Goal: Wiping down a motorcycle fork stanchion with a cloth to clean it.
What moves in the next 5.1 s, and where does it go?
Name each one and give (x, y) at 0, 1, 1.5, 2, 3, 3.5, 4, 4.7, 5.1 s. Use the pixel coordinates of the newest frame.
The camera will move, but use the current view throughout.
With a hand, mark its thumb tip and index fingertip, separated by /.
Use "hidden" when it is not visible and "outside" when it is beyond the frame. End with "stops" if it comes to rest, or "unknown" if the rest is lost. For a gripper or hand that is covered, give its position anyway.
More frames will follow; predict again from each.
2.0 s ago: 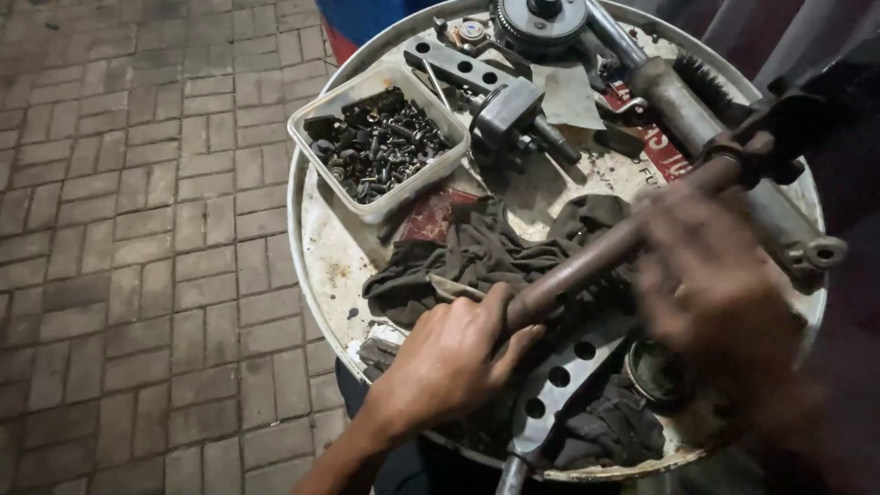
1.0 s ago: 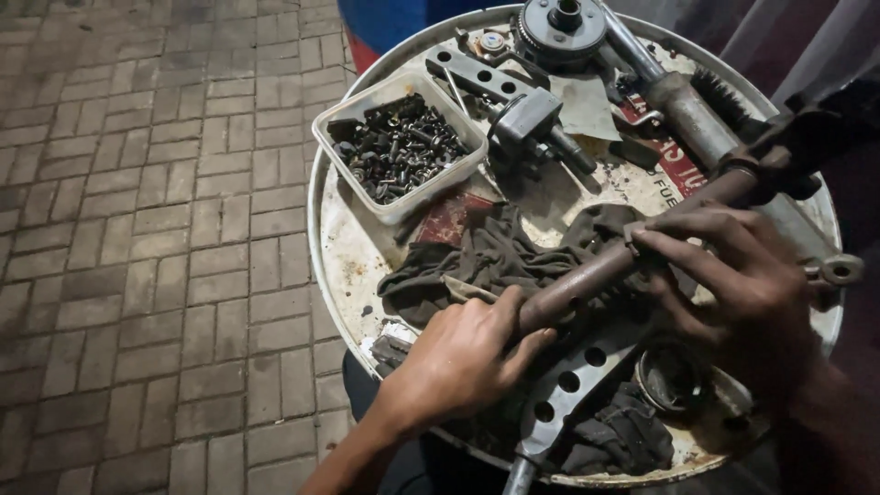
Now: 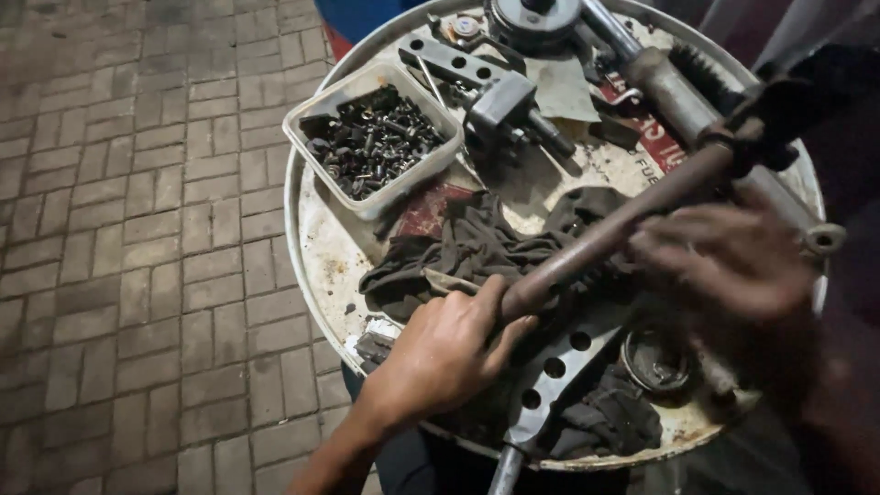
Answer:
small dark abrasive cloth: (635, 245) (577, 268) (646, 220) (647, 252) (636, 214) hidden hidden (567, 259) (563, 263)
left hand: (528, 326)/(499, 309) (535, 330)/(502, 318) (537, 329)/(506, 312) (534, 329)/(502, 314) (528, 328)/(501, 308) (521, 327)/(496, 306) (504, 346)/(500, 293) stops
right hand: (641, 263)/(643, 238) (610, 339)/(603, 332) (672, 260)/(651, 239) (666, 278)/(644, 257) (649, 283)/(630, 241) (567, 331)/(517, 310) (540, 337)/(503, 314) (603, 302)/(565, 260) (592, 288)/(564, 263)

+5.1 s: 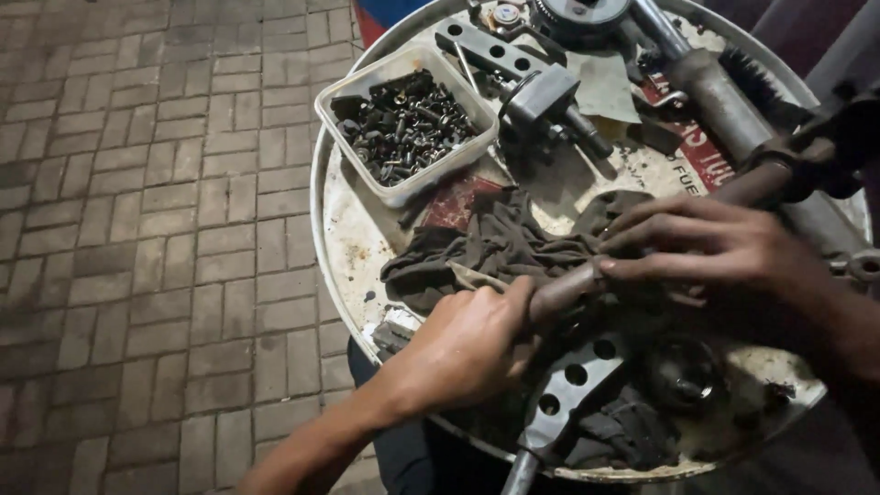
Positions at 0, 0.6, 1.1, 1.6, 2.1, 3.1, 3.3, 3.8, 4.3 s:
small dark abrasive cloth: (602, 271) (532, 294) (561, 281) (560, 292) stops
left hand: (532, 345)/(527, 307) (532, 334)/(520, 295) (534, 335)/(520, 304) (533, 341)/(520, 306) (542, 336)/(518, 311) (539, 338)/(522, 306) (572, 354)/(528, 309) (560, 325)/(527, 302) (556, 349)/(525, 305)
right hand: (631, 299)/(604, 271) (546, 324)/(528, 301) (591, 314)/(565, 279) (575, 310)/(554, 280) (592, 323)/(578, 310) (578, 296)/(549, 269) (566, 298)/(544, 267) (570, 310)/(539, 272) (556, 303)/(549, 276)

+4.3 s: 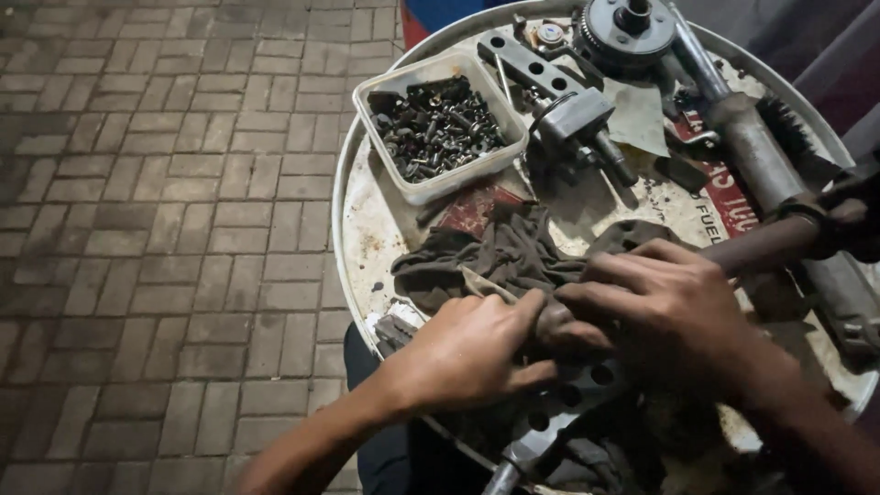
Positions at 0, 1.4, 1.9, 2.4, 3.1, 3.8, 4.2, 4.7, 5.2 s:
rusty metal fork tube with black yoke: (694, 268) (709, 297) (687, 277) (696, 276) (698, 272) (684, 279) stops
small dark abrasive cloth: (575, 316) (606, 335) (632, 305) (581, 313) (585, 319) (581, 317) (586, 309) (584, 307) (609, 309)
left hand: (558, 370)/(532, 322) (581, 362)/(534, 338) (561, 359)/(533, 325) (559, 359)/(546, 301) (559, 352)/(522, 328) (553, 355)/(520, 335) (562, 359)/(531, 333) (567, 342)/(535, 324) (569, 366)/(528, 332)
right hand: (564, 324)/(560, 297) (614, 369)/(596, 319) (653, 343)/(619, 327) (575, 319)/(554, 302) (597, 341)/(563, 316) (604, 322)/(560, 314) (563, 330)/(574, 315) (629, 315)/(569, 288) (609, 338)/(584, 320)

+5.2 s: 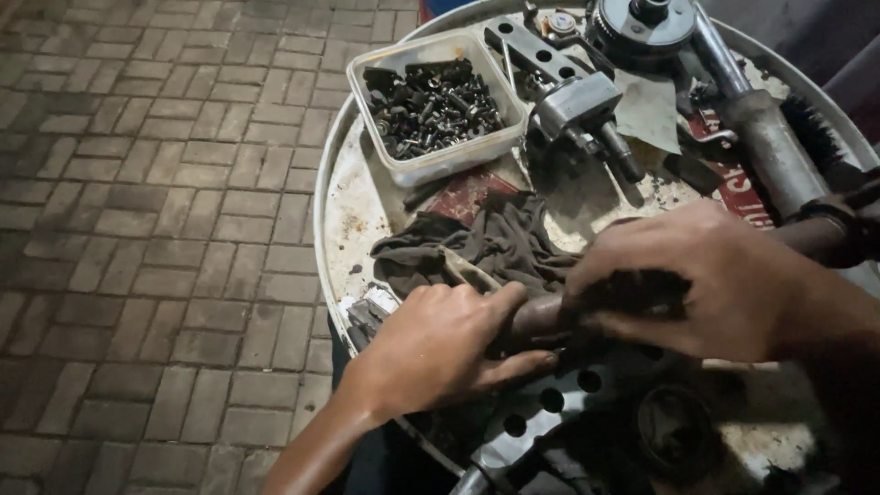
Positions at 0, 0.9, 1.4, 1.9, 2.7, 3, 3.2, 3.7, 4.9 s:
small dark abrasive cloth: (598, 298) (575, 317) (568, 300) (573, 310) (553, 301) (559, 308) (559, 313) (550, 291) (543, 293)
left hand: (551, 360)/(510, 321) (532, 374)/(507, 318) (529, 372)/(514, 312) (533, 372)/(514, 310) (521, 369)/(514, 308) (521, 366)/(511, 313) (522, 352)/(519, 304) (519, 364)/(517, 301) (518, 352)/(505, 317)
right hand: (595, 330)/(569, 308) (571, 343)/(553, 324) (561, 304)/(564, 303) (589, 331)/(578, 313) (545, 301)/(579, 302) (565, 332)/(567, 306) (577, 320)/(570, 312) (557, 296)/(565, 291) (536, 302)/(541, 278)

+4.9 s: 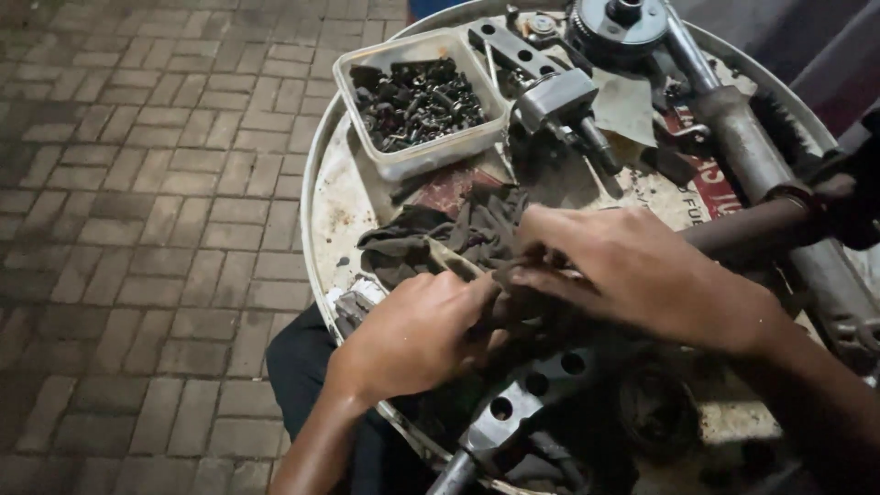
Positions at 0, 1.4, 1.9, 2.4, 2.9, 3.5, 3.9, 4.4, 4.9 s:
small dark abrasive cloth: (523, 275) (567, 292) (551, 281) (555, 287) (552, 300) (628, 180) (579, 276) (540, 290) (597, 270)
left hand: (501, 336)/(488, 303) (514, 349)/(491, 306) (514, 339)/(486, 310) (501, 333)/(486, 308) (502, 334)/(486, 304) (506, 336)/(494, 306) (510, 333)/(485, 305) (487, 332)/(488, 301) (505, 340)/(491, 309)
right hand: (515, 283)/(521, 262) (548, 321)/(544, 300) (530, 286)/(547, 273) (537, 300)/(547, 291) (551, 311)/(536, 304) (593, 194)/(608, 153) (559, 311)/(557, 286) (532, 311)/(507, 293) (577, 305)/(589, 285)

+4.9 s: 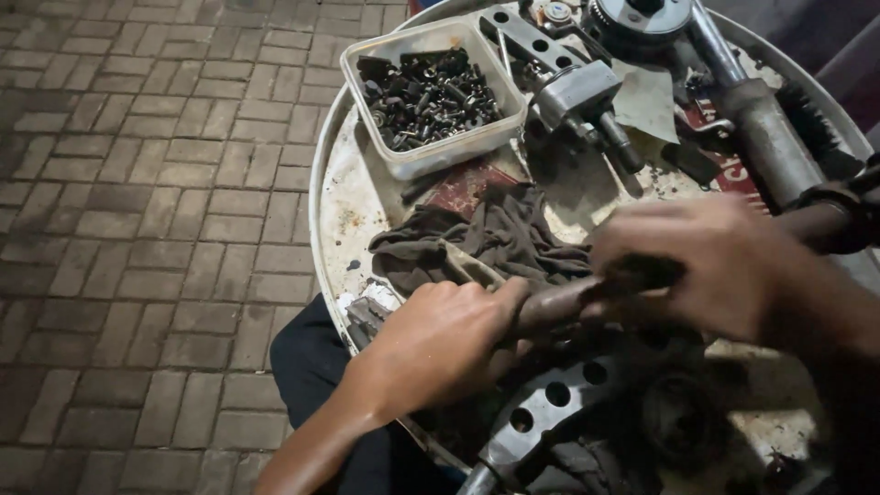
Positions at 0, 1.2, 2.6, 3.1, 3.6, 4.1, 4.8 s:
small dark abrasive cloth: (623, 279) (640, 275) (615, 288) (560, 295) (587, 279) (552, 278) (585, 278)
left hand: (523, 349)/(508, 316) (518, 349)/(511, 311) (514, 357)/(504, 314) (522, 359)/(513, 302) (502, 356)/(510, 310) (517, 352)/(522, 293) (526, 361)/(513, 308)
right hand: (601, 316)/(614, 295) (612, 296)/(621, 285) (595, 311)/(608, 295) (540, 332)/(556, 322) (600, 298)/(571, 281) (563, 310)/(536, 286) (589, 295)/(574, 279)

